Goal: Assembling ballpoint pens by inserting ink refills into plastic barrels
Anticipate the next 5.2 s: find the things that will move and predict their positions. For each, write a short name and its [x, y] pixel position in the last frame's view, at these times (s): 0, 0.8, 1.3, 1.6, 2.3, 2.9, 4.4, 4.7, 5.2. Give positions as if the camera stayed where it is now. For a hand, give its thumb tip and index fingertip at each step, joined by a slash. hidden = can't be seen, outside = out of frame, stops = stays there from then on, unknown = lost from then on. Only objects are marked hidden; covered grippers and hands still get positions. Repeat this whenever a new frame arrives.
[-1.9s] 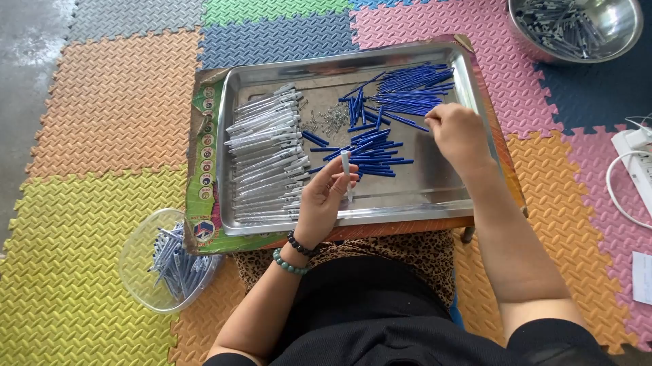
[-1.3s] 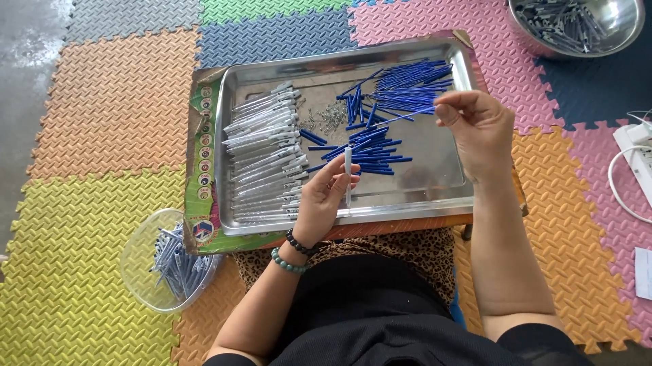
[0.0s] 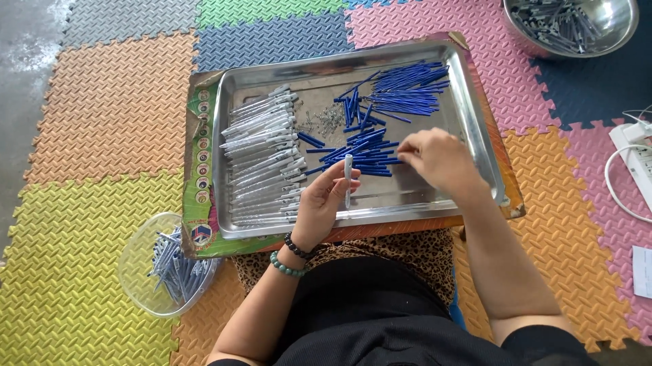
short blue plastic tube: [392, 161] [361, 147] [350, 149] [348, 148] [344, 154] [339, 150] hidden hidden hidden
left hand: [345, 183]/[347, 156] [347, 184]/[349, 158] [346, 183]/[348, 157] [344, 183]/[345, 156] [341, 180]/[343, 154] [338, 176]/[341, 151] [237, 175]/[241, 158] [262, 176]/[273, 155] [318, 171]/[316, 160]
right hand: [404, 157]/[402, 154] [376, 134]/[373, 132] [348, 134]/[348, 131] [349, 135]/[345, 133] [347, 146]/[346, 146] [342, 139]/[340, 142] [353, 129]/[347, 122] [366, 145]/[360, 138] [354, 140]/[355, 128]

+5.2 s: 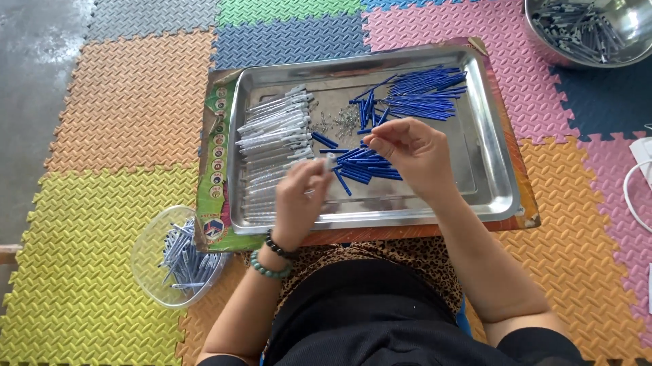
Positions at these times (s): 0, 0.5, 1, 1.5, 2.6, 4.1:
clear pen barrel with white top: [322, 173] [354, 188] [355, 188] [351, 185] [361, 187] [354, 185]
thin blue ink refill: hidden [406, 124] [406, 124] [407, 121] [376, 144] hidden
left hand: [332, 173]/[331, 162] [360, 192]/[358, 172] [360, 193]/[358, 171] [356, 194]/[352, 171] [363, 198]/[363, 173] [358, 193]/[354, 167]
right hand: [370, 143]/[371, 132] [361, 161]/[358, 151] [372, 153]/[367, 152] [427, 123]/[428, 124] [391, 114]/[390, 109] [383, 140]/[378, 140]

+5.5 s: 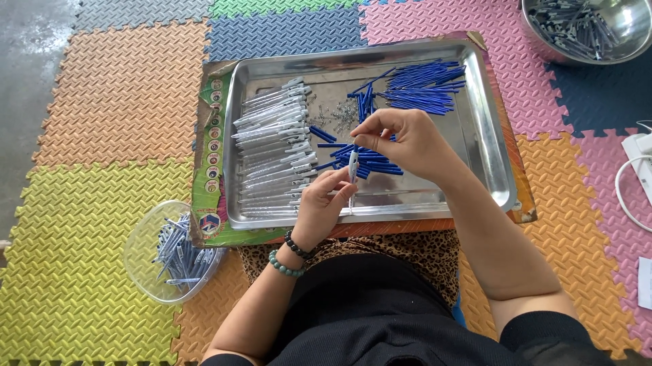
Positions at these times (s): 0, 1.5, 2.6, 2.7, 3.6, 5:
steel tray: [363, 132] [363, 132] [363, 132] [363, 132] [370, 138] [362, 148]
clear pen barrel with white top: [352, 178] [305, 175] hidden hidden hidden hidden
clear pen barrel with white top: hidden hidden hidden hidden [271, 145] [351, 190]
left hand: [355, 187]/[352, 161] [310, 178]/[312, 162] [224, 162]/[224, 147] [245, 147]/[252, 131] [265, 153]/[266, 146] [351, 195]/[356, 181]
right hand: [359, 139]/[355, 137] [350, 121]/[350, 122] [366, 147]/[355, 137] [365, 161]/[351, 147] [361, 210]/[348, 202] [365, 160]/[362, 150]

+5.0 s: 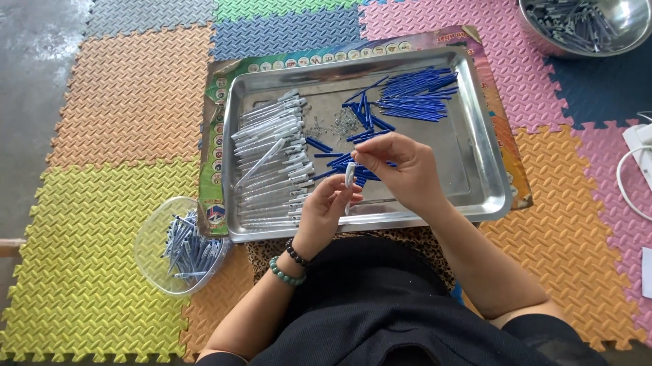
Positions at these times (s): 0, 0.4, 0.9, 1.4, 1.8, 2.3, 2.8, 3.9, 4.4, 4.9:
thin blue ink refill: hidden hidden hidden [403, 117] [400, 113] [377, 133] [354, 153] hidden hidden hidden
short blue plastic tube: hidden hidden hidden hidden hidden hidden hidden [360, 146] [355, 158] [354, 159]
right hand: [361, 156]/[358, 146] [362, 155]/[359, 147] [385, 132]/[382, 127] [424, 118]/[428, 118] [421, 108]/[425, 109] [394, 114]/[388, 106] [355, 144]/[353, 129] [372, 138]/[372, 130] [356, 144]/[351, 135] [357, 149]/[354, 141]

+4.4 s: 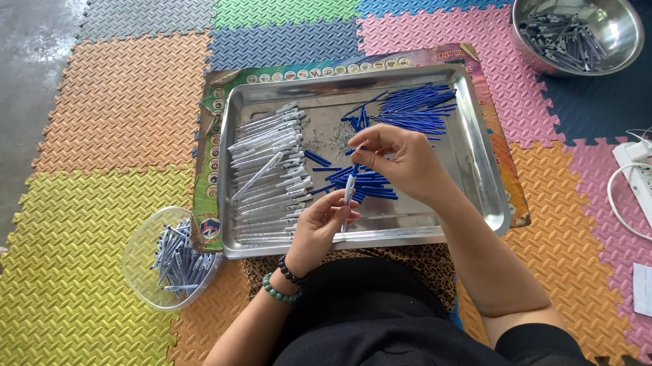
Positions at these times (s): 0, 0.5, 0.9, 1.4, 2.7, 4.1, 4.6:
clear pen barrel with white top: [347, 201] [347, 201] [346, 201] [345, 200] [142, 227] hidden hidden
clear pen barrel with white top: [258, 176] [258, 176] [258, 176] [258, 176] [258, 176] [287, 161] [342, 189]
left hand: [347, 208]/[352, 189] [348, 209]/[351, 189] [346, 207]/[348, 187] [345, 206]/[347, 186] [151, 237]/[140, 227] [288, 178]/[287, 161] [345, 203]/[345, 187]
right hand: [356, 155]/[351, 146] [356, 160]/[353, 152] [354, 160]/[347, 157] [351, 167]/[349, 169] [349, 130]/[349, 126] [345, 123]/[343, 124] [345, 154]/[346, 145]

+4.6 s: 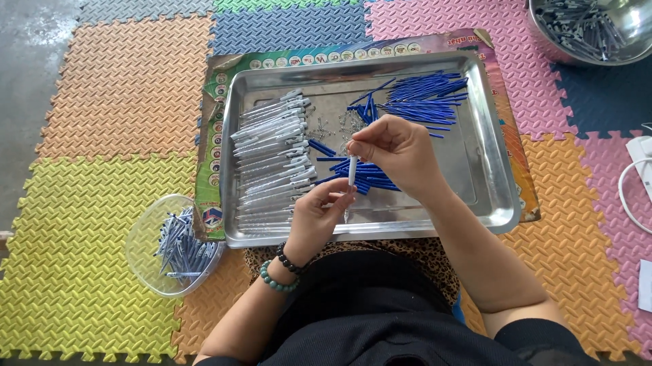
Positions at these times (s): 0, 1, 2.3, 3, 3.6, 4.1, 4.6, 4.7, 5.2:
thin blue ink refill: hidden [420, 132] [401, 126] [393, 144] [361, 158] [342, 184] [346, 183] [346, 179] [365, 110]
left hand: [352, 198]/[352, 181] [357, 203]/[359, 184] [353, 204]/[355, 186] [355, 205]/[358, 187] [354, 204]/[355, 185] [343, 195]/[345, 177] [342, 195]/[346, 175] [342, 195]/[346, 175] [344, 197]/[341, 168]
right hand: [354, 147]/[355, 139] [366, 165]/[364, 160] [446, 110]/[450, 100] [426, 124]/[429, 111] [377, 147]/[369, 142] [374, 168]/[376, 166] [347, 142]/[342, 147] [343, 140]/[345, 147] [380, 68]/[379, 74]

